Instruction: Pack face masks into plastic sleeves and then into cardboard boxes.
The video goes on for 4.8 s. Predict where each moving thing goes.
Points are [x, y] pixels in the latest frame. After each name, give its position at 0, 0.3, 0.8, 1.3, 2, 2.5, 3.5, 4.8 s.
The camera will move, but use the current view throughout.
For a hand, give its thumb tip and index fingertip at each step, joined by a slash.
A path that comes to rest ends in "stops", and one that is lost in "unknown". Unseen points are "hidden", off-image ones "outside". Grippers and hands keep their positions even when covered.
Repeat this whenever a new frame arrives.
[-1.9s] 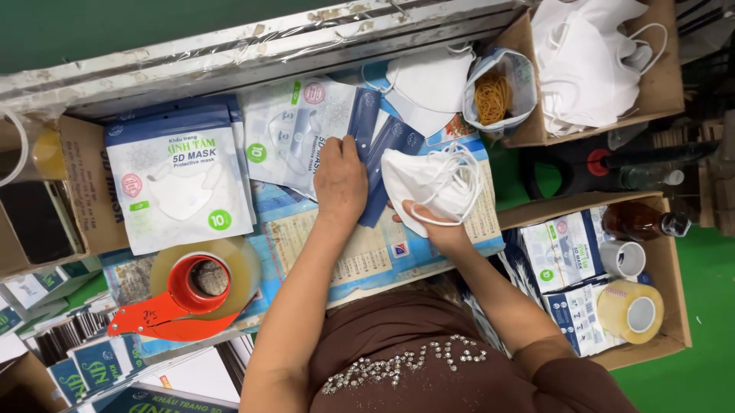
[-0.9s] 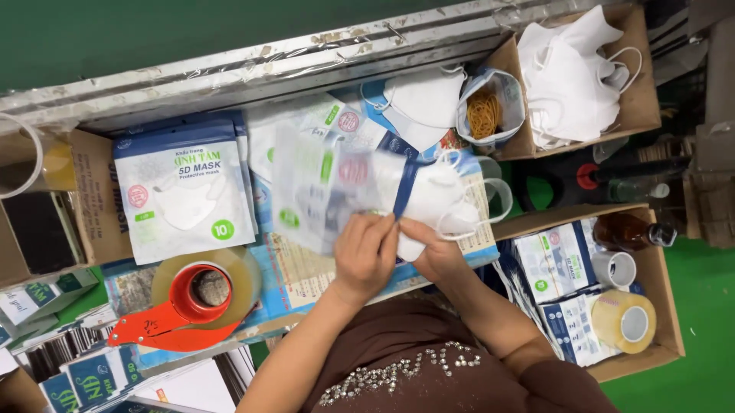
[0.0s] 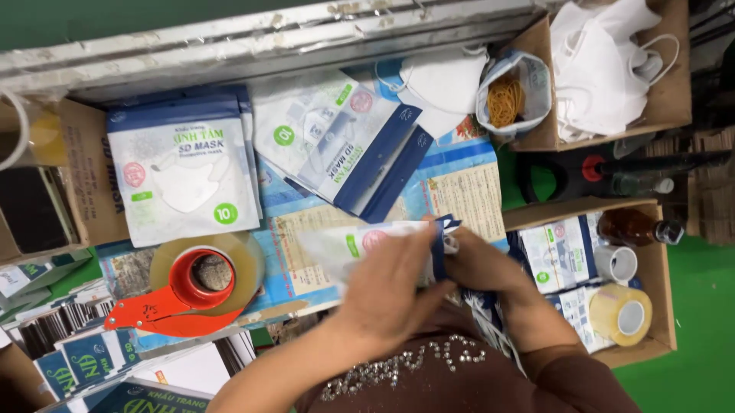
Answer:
stack of white face masks: [434, 247] [446, 261] [421, 251] [417, 250] hidden hidden hidden hidden
blue and white plastic mask sleeve: [379, 250] [415, 267] [391, 292] [395, 280] [391, 266] [392, 258] [381, 246] [195, 162]
left hand: [442, 278]/[433, 227] [417, 281]/[439, 241] [394, 265]/[397, 208] [391, 257]/[388, 240] [406, 254]/[404, 239] [406, 254]/[401, 249] [365, 242]/[340, 211] [249, 197]/[232, 189]
right hand: [435, 259]/[415, 237] [435, 269]/[426, 260] [433, 268]/[416, 258] [421, 266]/[413, 259] [404, 261]/[406, 248] [403, 260]/[408, 255] [442, 254]/[432, 246] outside

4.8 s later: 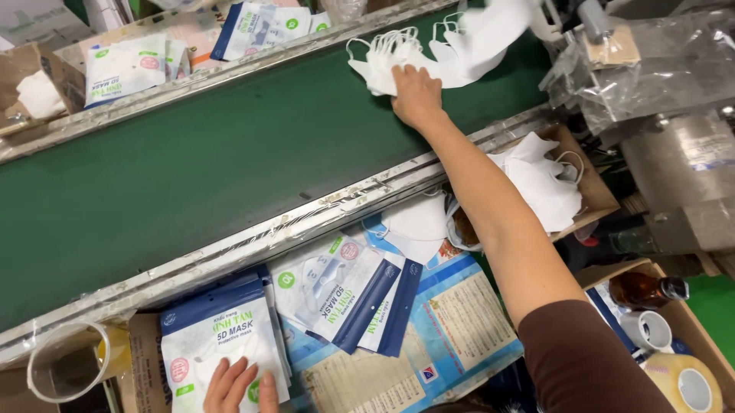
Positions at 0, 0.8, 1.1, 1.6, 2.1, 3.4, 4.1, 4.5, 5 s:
blue and white plastic mask sleeve: [220, 350] [202, 380] stops
stack of white face masks: [390, 63] [370, 386] outside outside outside [421, 341] [417, 348] stops
blue and white plastic mask sleeve: [336, 289] [336, 289] [336, 289] [336, 289] [336, 289] [320, 302] [334, 315] [336, 318] [334, 335]
left hand: [268, 371]/[253, 368] outside/[362, 378] outside/[370, 389] outside outside [349, 330]/[348, 324] [369, 373]/[365, 365] [371, 366]/[366, 362] [358, 374]/[355, 359]
right hand: [394, 103]/[399, 69] [394, 411]/[384, 366] outside/[400, 382] outside/[413, 395] outside/[397, 385] [410, 362]/[403, 351] [384, 363]/[381, 357] [380, 365]/[380, 356] [390, 371]/[388, 354]

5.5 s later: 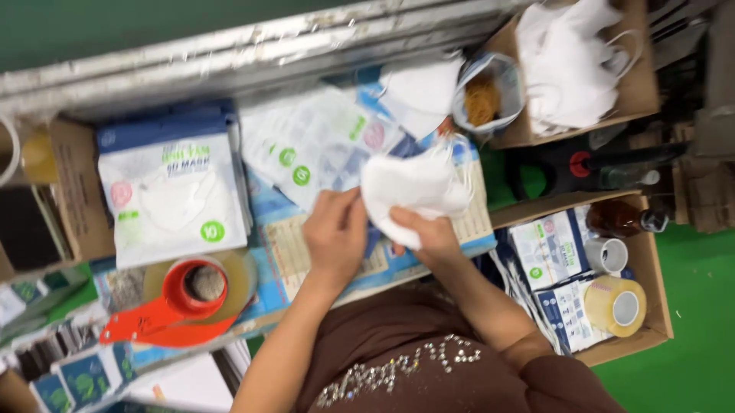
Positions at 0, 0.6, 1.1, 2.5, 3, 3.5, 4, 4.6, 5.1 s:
stack of white face masks: [413, 189] [437, 234] hidden hidden hidden hidden hidden hidden hidden
blue and white plastic mask sleeve: [339, 166] [386, 211] [403, 259] [329, 231] [176, 182] [154, 197] stops
stack of white face masks: hidden hidden hidden outside outside outside [249, 120] [321, 227] [348, 273]
left hand: [365, 204]/[369, 188] [432, 257]/[418, 237] [394, 259]/[368, 212] [293, 243]/[284, 217] [160, 153]/[97, 136] [219, 110]/[189, 74] outside/[144, 216] [327, 255]/[324, 229] [357, 270]/[354, 239]
right hand: [395, 211]/[389, 201] [410, 242]/[410, 207] [424, 263]/[419, 256] [376, 226]/[375, 220] outside [175, 60]/[127, 29] outside [371, 263]/[350, 189] [369, 270]/[367, 241]

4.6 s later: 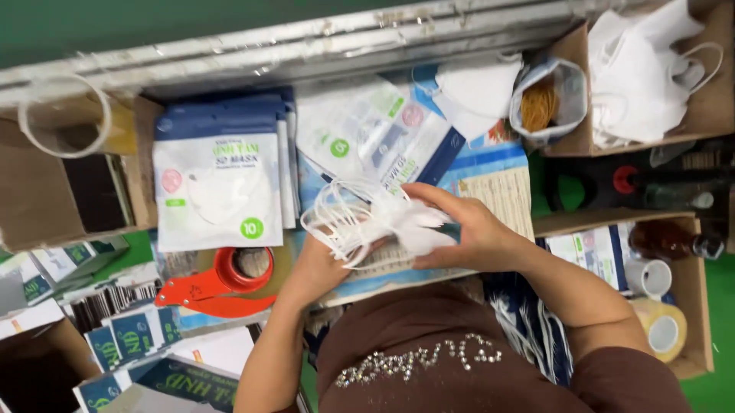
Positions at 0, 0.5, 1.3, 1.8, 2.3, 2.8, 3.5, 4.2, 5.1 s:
stack of white face masks: [385, 220] [397, 268] [512, 180] [503, 191] [491, 184] [443, 164] [450, 175] [455, 221] hidden
blue and white plastic mask sleeve: [385, 143] [385, 143] [388, 136] [382, 137] [370, 128] [361, 137] [372, 131] [399, 208] [429, 233]
left hand: [373, 249]/[373, 223] [399, 267]/[400, 236] [433, 184]/[434, 178] [424, 180]/[427, 168] [404, 163]/[407, 152] [400, 186]/[396, 176] [380, 171]/[377, 161] [456, 233]/[445, 208] [443, 235]/[439, 224]
right hand: [420, 262]/[407, 186] [410, 269]/[410, 240] [472, 193]/[466, 177] [464, 204]/[465, 185] [460, 192]/[462, 158] [429, 170]/[420, 155] [431, 188]/[434, 165] [452, 226]/[443, 209] [458, 236]/[455, 223]

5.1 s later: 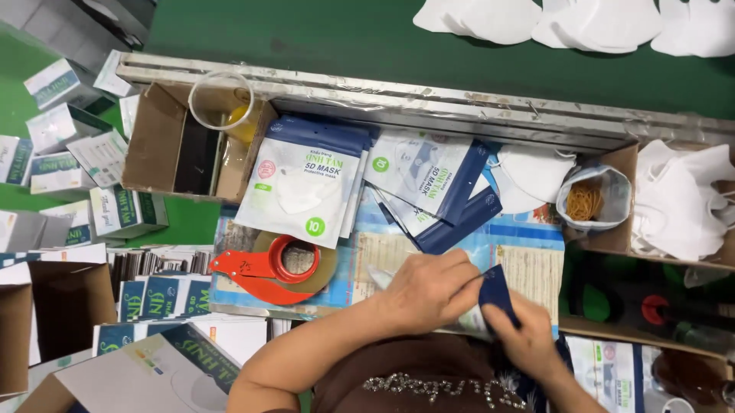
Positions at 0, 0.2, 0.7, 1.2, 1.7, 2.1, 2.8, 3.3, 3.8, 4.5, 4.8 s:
blue and white plastic mask sleeve: [459, 301] [435, 283] [304, 216] [302, 202] [294, 211] stops
stack of white face masks: [480, 17] [480, 17] [480, 17] [460, 61] [437, 290] [473, 316] [521, 253] [506, 222] [504, 305] hidden hidden
blue and white plastic mask sleeve: [425, 174] [425, 174] [425, 174] [425, 174] [425, 174] [425, 174] [420, 192] [420, 213] [436, 249] [453, 314] [448, 317]
left hand: [483, 291]/[482, 281] [456, 264]/[448, 257] [325, 173]/[281, 134] [337, 165]/[309, 133] [438, 299]/[431, 245] [447, 319]/[462, 304] [457, 202]/[457, 198] [452, 220]/[455, 216] [486, 290]/[476, 262] [469, 312]/[467, 295] [477, 313]/[471, 286]
right hand: [487, 309]/[487, 297] [484, 315]/[483, 302] [400, 89]/[428, 14] [483, 90]/[481, 55] [438, 307]/[447, 269] [460, 310]/[465, 271] [492, 264]/[511, 244] [483, 231]/[479, 223] [480, 284]/[485, 261] [496, 308]/[493, 296] [491, 309]/[491, 297]

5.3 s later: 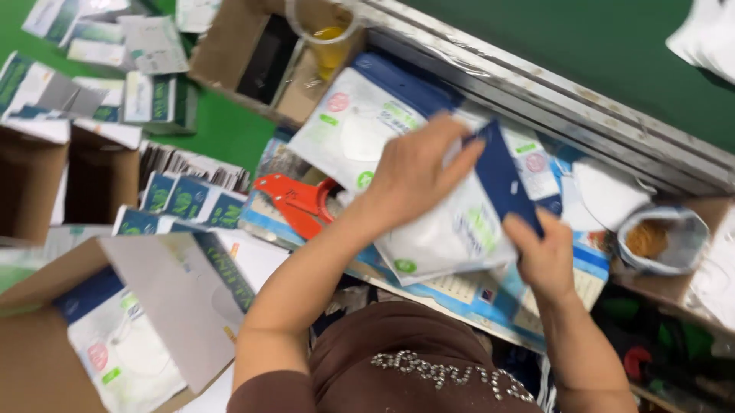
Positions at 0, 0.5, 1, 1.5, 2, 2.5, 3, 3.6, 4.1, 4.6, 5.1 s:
blue and white plastic mask sleeve: [454, 212] [406, 134] [384, 132] stops
white printed cardboard mask box: [126, 327] [126, 327] [126, 327] [139, 314] [101, 345] [78, 350] [142, 325] [107, 339] [158, 313] [121, 400] [121, 400]
red tape dispenser with tape roll: [301, 203] [301, 203] [301, 203] [301, 203] [301, 203] [301, 203] [301, 203] [301, 203] [373, 172] [241, 273] [246, 272]
left hand: [479, 150]/[466, 133] [437, 127]/[408, 87] [284, 155]/[266, 108] [116, 256]/[73, 271] [180, 329]/[150, 295] [180, 323]/[187, 286] [210, 322]/[184, 286] [142, 256]/[108, 262] [143, 248]/[130, 287] [140, 259]/[125, 294] [77, 302]/[125, 297]
right hand: [508, 225]/[504, 224] [487, 125]/[459, 126] [463, 134]/[461, 129] [378, 313]/[364, 297] [311, 344]/[264, 323] [191, 321]/[167, 309] [219, 211]/[201, 202] [229, 314]/[200, 287] [362, 218]/[370, 173] [288, 273]/[270, 253] [279, 287]/[264, 256]

